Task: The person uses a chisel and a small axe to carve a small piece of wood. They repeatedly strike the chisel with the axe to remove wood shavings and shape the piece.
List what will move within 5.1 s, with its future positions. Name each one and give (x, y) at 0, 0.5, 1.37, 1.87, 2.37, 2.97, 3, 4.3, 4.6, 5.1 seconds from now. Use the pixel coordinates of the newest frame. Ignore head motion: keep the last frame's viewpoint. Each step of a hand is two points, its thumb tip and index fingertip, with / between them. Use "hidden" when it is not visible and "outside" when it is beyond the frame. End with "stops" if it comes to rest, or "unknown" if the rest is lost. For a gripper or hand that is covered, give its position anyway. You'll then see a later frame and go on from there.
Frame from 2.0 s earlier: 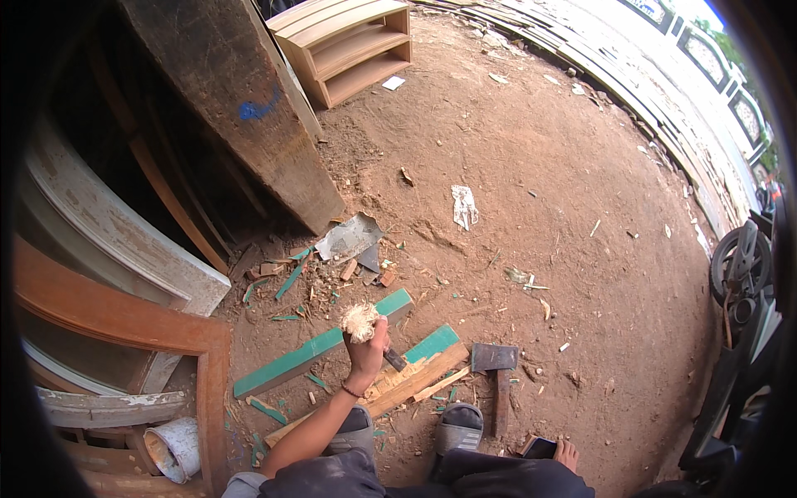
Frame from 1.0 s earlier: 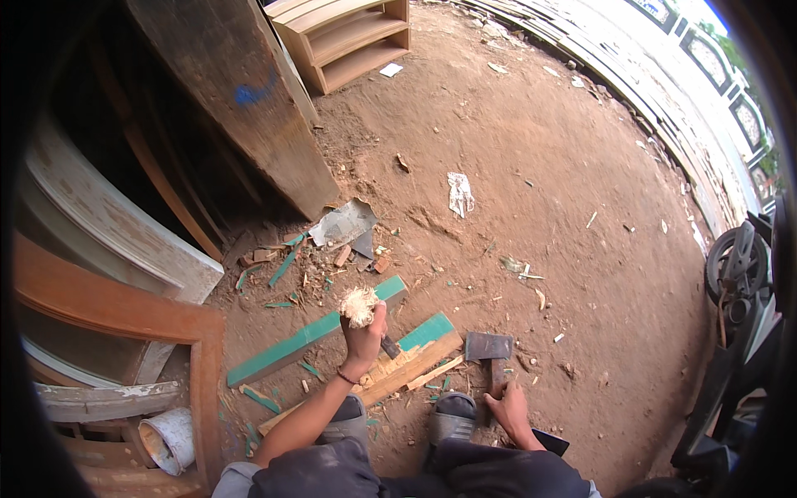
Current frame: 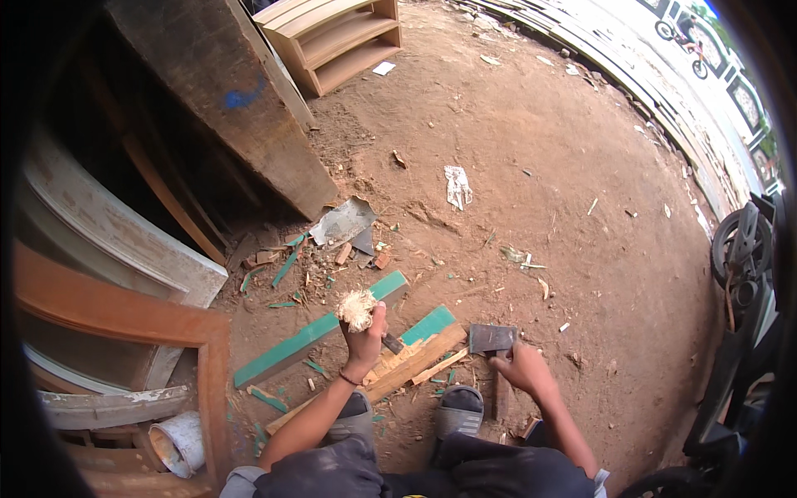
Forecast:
chisel with frayed wooden handle: (374, 327) (379, 328) (373, 326) (376, 325) (376, 325) (378, 330) (377, 330) (407, 302) (407, 306) (412, 311)
small axe with wooden handle: (499, 362) (500, 362) (515, 339) (513, 341) (512, 343) (511, 347) (511, 346) (494, 343) stops
left hand: (379, 304)/(378, 313) (389, 307)/(386, 315) (382, 303)/(378, 314) (383, 301)/(379, 312) (383, 302)/(379, 309) (384, 307)/(382, 314) (384, 308)/(382, 312) (413, 302)/(419, 297) (412, 302)/(408, 291) (418, 314)/(412, 292)
right hand: (493, 362)/(512, 359) (490, 381)/(508, 371) (505, 354)/(507, 352) (502, 354)/(502, 355) (498, 356)/(500, 358) (499, 358)/(499, 361) (499, 357)/(499, 360) (486, 356)/(480, 365) stops

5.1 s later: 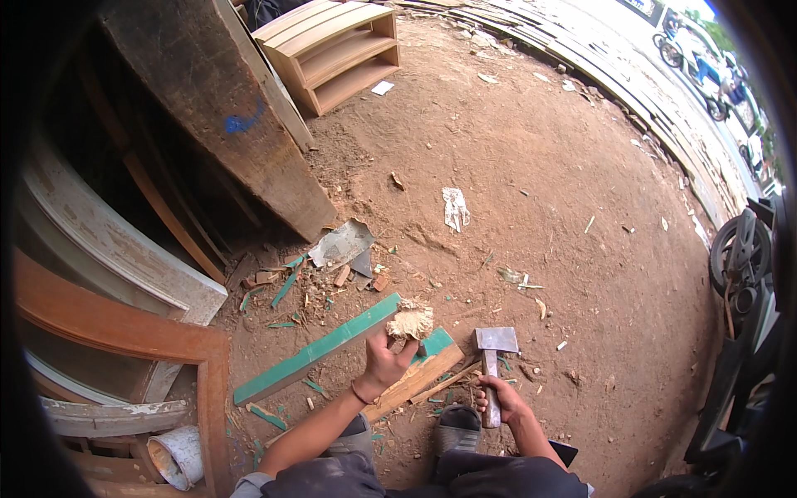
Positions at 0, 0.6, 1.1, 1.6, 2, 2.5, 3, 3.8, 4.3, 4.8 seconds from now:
right hand: (481, 378)/(476, 385) (466, 389)/(467, 393) (463, 398)/(478, 397) stops

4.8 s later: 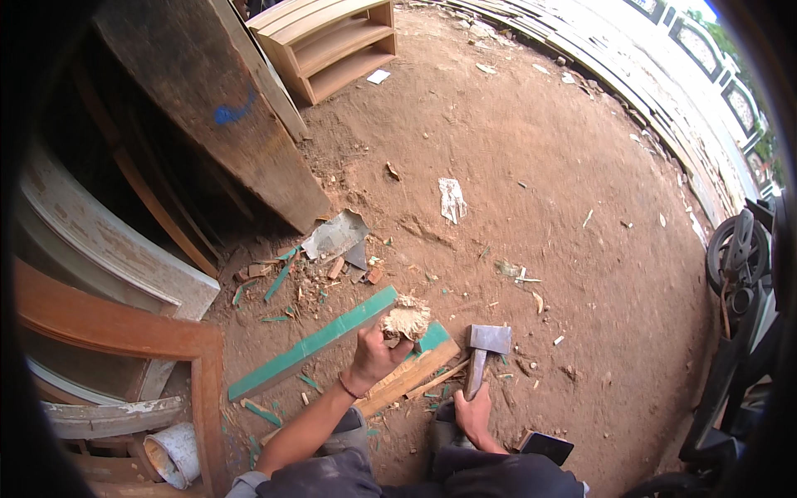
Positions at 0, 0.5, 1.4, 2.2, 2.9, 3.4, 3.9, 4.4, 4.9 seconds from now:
chisel with frayed wooden handle: (408, 330) (406, 318) (397, 311) (429, 331) (425, 331) (423, 332) (431, 337) (432, 355) (414, 339)
left hand: (415, 334)/(404, 314) (409, 320)/(400, 304) (383, 289)/(392, 289) (409, 327)/(405, 316) (407, 321)/(403, 318) (405, 323)/(403, 325) (414, 337)/(387, 301) (410, 361)/(409, 346) (412, 358)/(375, 306)
right hand: (459, 391)/(474, 390) (459, 393)/(474, 392) (466, 371)/(487, 354) (437, 368)/(434, 369) (437, 369)/(439, 361) (431, 376)/(439, 365) (438, 376)/(446, 364) (441, 379)/(450, 366) (421, 374)/(433, 366)

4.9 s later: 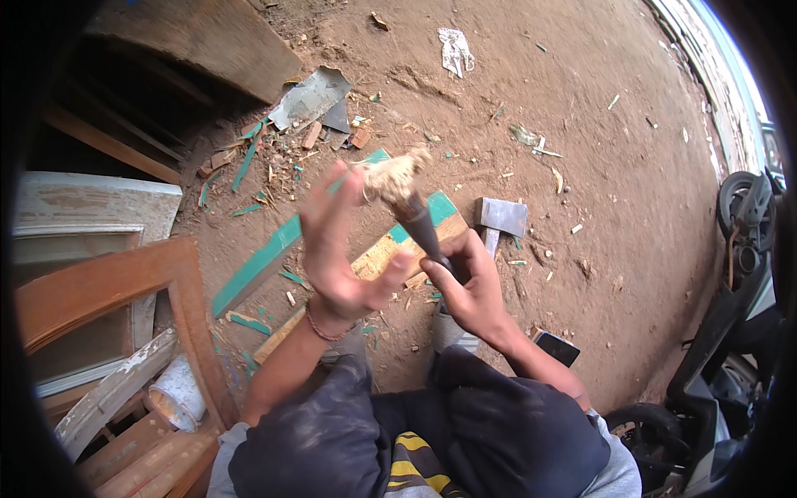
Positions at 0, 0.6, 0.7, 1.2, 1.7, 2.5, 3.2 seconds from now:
chisel with frayed wooden handle: (413, 217) (372, 187) (382, 185) (392, 191) (389, 186) (393, 178) (365, 211)
left hand: (414, 249)/(354, 172) (373, 143)/(364, 118) (392, 150)/(375, 119) (395, 168)/(390, 133) (394, 166)/(385, 129) (395, 157)/(378, 140) (360, 163)/(364, 175)
right hand: (424, 264)/(440, 253) (482, 258)/(501, 252) (475, 267)/(498, 261) (466, 268)/(488, 263) (466, 268)/(486, 262) (456, 244)/(469, 224) (410, 279)/(415, 275)

